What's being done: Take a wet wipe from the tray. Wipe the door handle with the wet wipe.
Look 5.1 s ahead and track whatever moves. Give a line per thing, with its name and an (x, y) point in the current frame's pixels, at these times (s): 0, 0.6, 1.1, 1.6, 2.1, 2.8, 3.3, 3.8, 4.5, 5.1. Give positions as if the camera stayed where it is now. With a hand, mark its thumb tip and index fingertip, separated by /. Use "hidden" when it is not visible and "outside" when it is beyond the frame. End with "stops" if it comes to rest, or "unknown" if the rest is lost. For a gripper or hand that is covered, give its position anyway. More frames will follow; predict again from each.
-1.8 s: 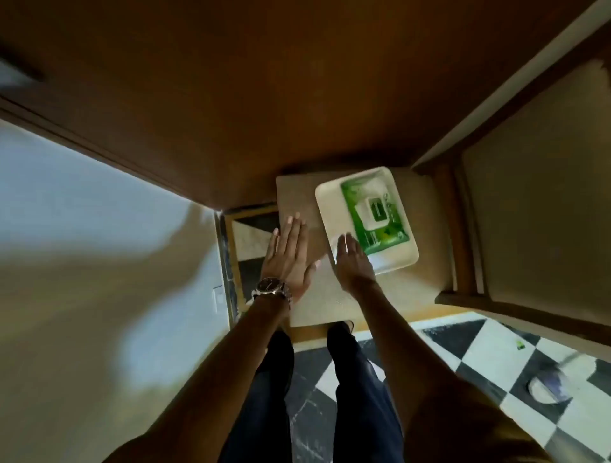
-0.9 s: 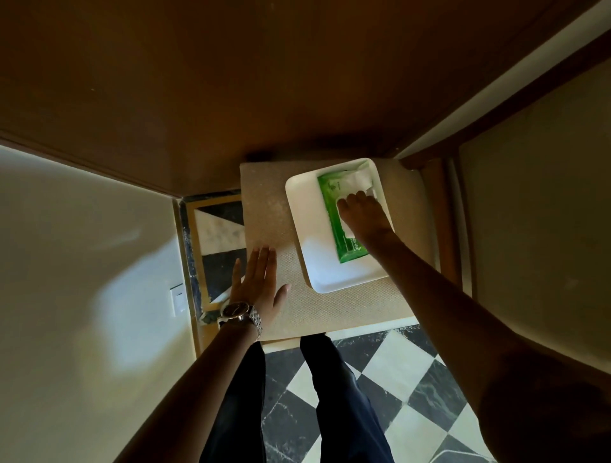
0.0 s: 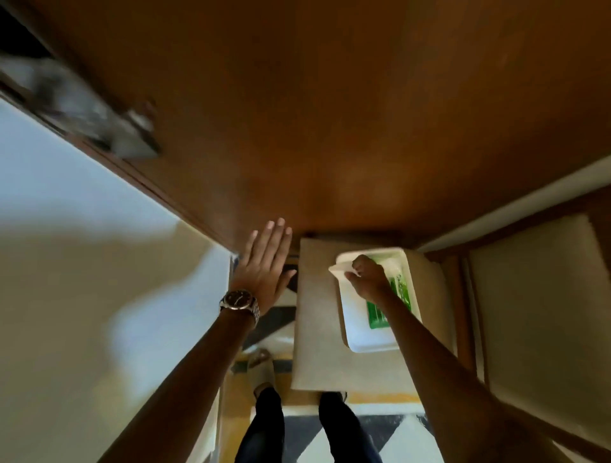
white wet wipe: (342, 270) (270, 212) (118, 91) (100, 106) (14, 101) (82, 89) (115, 88) (48, 114) (94, 80) outside

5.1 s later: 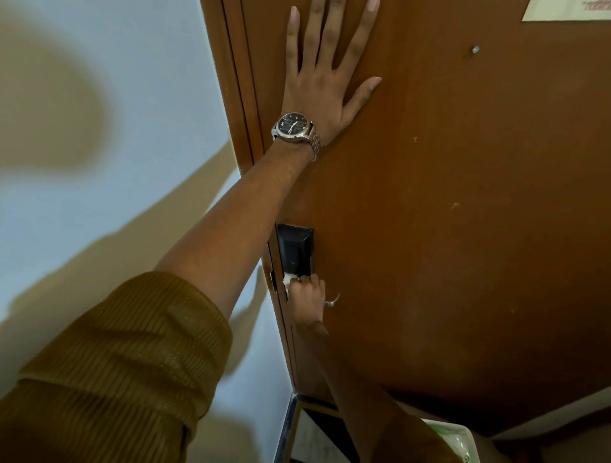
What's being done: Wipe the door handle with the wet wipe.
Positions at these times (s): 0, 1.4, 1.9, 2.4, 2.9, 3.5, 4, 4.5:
white wet wipe: (289, 281) (332, 295) (316, 298) (329, 300) (321, 297) (319, 302) (296, 291) (295, 286)
right hand: (297, 292)/(295, 288) (322, 303)/(330, 304) (305, 295)/(309, 301) (321, 304)/(336, 301) (328, 320)/(327, 300) (341, 319)/(328, 296) (304, 306)/(303, 291) (301, 306)/(302, 291)

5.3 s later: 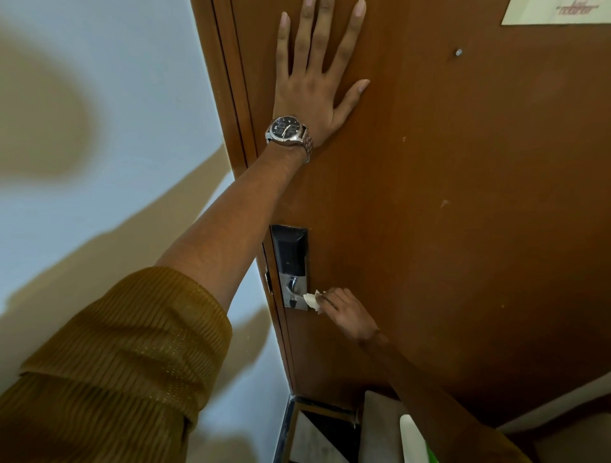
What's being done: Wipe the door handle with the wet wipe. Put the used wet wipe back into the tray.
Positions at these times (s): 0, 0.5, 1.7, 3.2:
white wet wipe: (312, 301) (327, 297) (386, 307) (418, 445)
left hand: (362, 67)/(339, 15) (363, 66)/(340, 12) (398, 210)/(390, 186) (412, 449)/(411, 428)
right hand: (331, 320)/(320, 299) (327, 305)/(335, 290) (385, 323)/(390, 317) (430, 451)/(425, 444)

